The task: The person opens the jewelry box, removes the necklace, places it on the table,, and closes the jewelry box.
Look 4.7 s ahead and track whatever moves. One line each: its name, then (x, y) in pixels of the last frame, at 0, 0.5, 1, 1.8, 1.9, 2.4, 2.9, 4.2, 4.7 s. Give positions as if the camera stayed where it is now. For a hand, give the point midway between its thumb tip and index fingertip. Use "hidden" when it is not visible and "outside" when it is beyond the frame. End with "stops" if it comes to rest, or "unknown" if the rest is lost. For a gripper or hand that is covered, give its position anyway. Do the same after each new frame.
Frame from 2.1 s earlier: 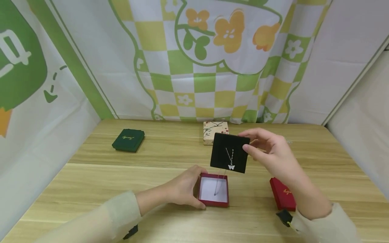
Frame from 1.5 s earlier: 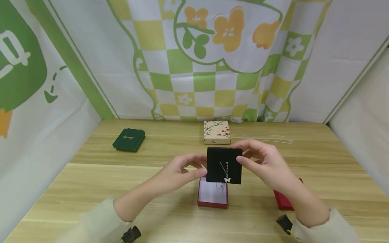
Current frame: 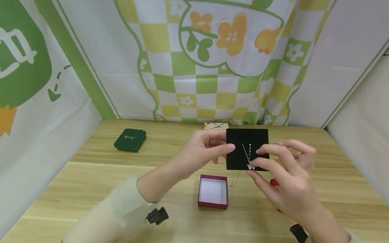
black foam insert of the red box: (247, 149) (245, 160) (240, 166) (233, 175) (232, 175) (225, 172) (215, 168) (206, 170) (204, 170)
silver butterfly necklace: (250, 163) (246, 171) (243, 172) (241, 163) (241, 162) (245, 152) (245, 138) (250, 135) (282, 128)
left hand: (228, 147) (227, 157) (223, 163) (216, 173) (215, 173) (208, 171) (199, 167) (188, 170) (188, 169)
right hand: (244, 167) (242, 174) (238, 173) (240, 158) (241, 155) (252, 143) (264, 120) (279, 108) (276, 105)

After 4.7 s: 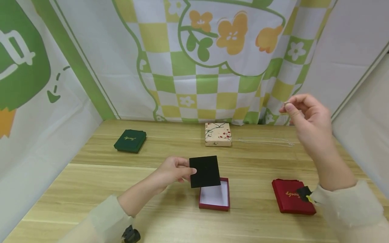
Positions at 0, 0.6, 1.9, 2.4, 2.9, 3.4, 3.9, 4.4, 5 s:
red jewelry box base: (215, 195) (215, 195) (215, 195) (215, 195) (215, 195) (215, 195) (217, 196) (223, 182) (211, 181)
black foam insert of the red box: (205, 171) (204, 173) (201, 178) (203, 180) (203, 180) (205, 179) (205, 180) (207, 178) (208, 178)
silver butterfly necklace: (284, 128) (265, 133) (289, 159) stops
left hand: (188, 170) (187, 171) (183, 176) (186, 179) (186, 178) (189, 177) (188, 178) (192, 175) (194, 177)
right hand: (278, 106) (257, 110) (307, 145) unknown

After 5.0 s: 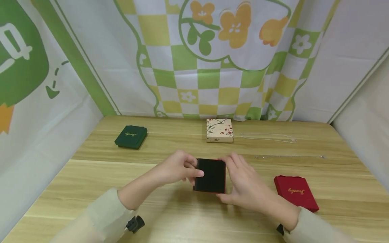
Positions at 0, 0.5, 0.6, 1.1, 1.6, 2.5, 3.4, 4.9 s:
red jewelry box base: (212, 179) (211, 174) (213, 171) (211, 172) (208, 174) (217, 170) (215, 172) (209, 180)
red jewelry box lid: (297, 192) (297, 192) (297, 192) (297, 192) (297, 192) (297, 192) (282, 182) (222, 167)
black foam insert of the red box: (210, 175) (211, 171) (212, 168) (210, 170) (208, 173) (217, 168) (215, 170) hidden
left hand: (195, 174) (194, 169) (195, 168) (195, 174) (193, 163) (202, 168) (202, 169) (208, 169)
right hand: (212, 175) (214, 171) (215, 169) (214, 170) (212, 172) (236, 173) (267, 180) (212, 166)

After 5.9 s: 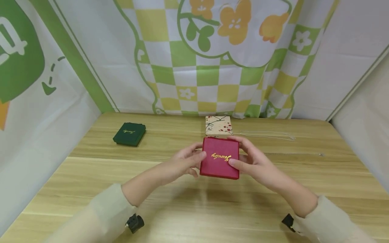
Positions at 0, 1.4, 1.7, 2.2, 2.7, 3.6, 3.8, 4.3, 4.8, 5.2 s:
red jewelry box lid: (220, 158) (221, 150) (223, 152) stops
green jewelry box lid: (129, 133) (129, 133) (129, 133) (129, 133) (129, 133) (137, 137) (140, 138) (151, 138) (154, 137) (159, 132)
green jewelry box base: hidden hidden hidden hidden hidden hidden hidden (151, 150) (152, 149) (156, 143)
left hand: (204, 150) (207, 152) (208, 154) (190, 139) (133, 131) (128, 137) (131, 140) (143, 140) (146, 139) (148, 134)
right hand: (221, 148) (225, 148) (226, 150) (224, 136) (190, 122) (156, 129) (152, 132) (155, 136) (157, 137) (163, 133)

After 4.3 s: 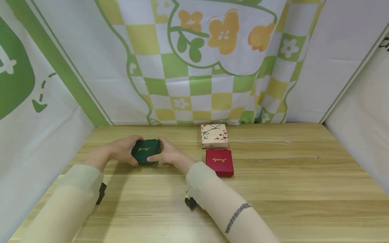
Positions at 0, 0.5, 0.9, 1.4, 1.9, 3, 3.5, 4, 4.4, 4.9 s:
green jewelry box lid: (146, 150) (148, 149) (153, 144) (167, 142) (189, 148) (223, 167) (230, 179) (235, 174) (265, 159) (292, 184)
green jewelry box base: (146, 161) (148, 160) (152, 154) (166, 154) (188, 162) (221, 183) (227, 197) (223, 193) (223, 173) (219, 171)
left hand: (138, 151) (141, 150) (143, 146) (155, 143) (176, 150) (203, 165) (210, 179) (210, 174) (203, 170) (201, 169)
right hand: (150, 146) (152, 147) (158, 143) (173, 141) (194, 146) (218, 166) (223, 177) (229, 171) (257, 158) (285, 181)

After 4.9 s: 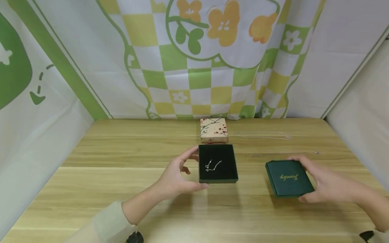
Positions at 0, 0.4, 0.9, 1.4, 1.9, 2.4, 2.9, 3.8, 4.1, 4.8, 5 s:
green jewelry box lid: (289, 178) (305, 197) (318, 189) stops
green jewelry box base: (218, 165) (217, 166) (216, 165) (215, 163) (216, 162) (218, 167) (218, 166) (215, 171) (215, 175) (223, 189) (224, 193)
black foam insert of the green box: (218, 163) (217, 163) (216, 162) (215, 159) (216, 160) (218, 166) (220, 163) (218, 170) (220, 173) (227, 170) (230, 168)
silver beaded necklace: (211, 166) (211, 167) (210, 165) (210, 163) (212, 163) (214, 167) (221, 166) (220, 176) (222, 179) (229, 177) (232, 174)
left hand: (199, 163) (199, 163) (198, 163) (198, 161) (199, 160) (202, 164) (202, 162) (202, 169) (203, 170) (207, 180) (209, 186)
right hand: (284, 176) (301, 193) (302, 197) (237, 154) (220, 154) (221, 162) (220, 158) (220, 159) (222, 162) (230, 158) (233, 155)

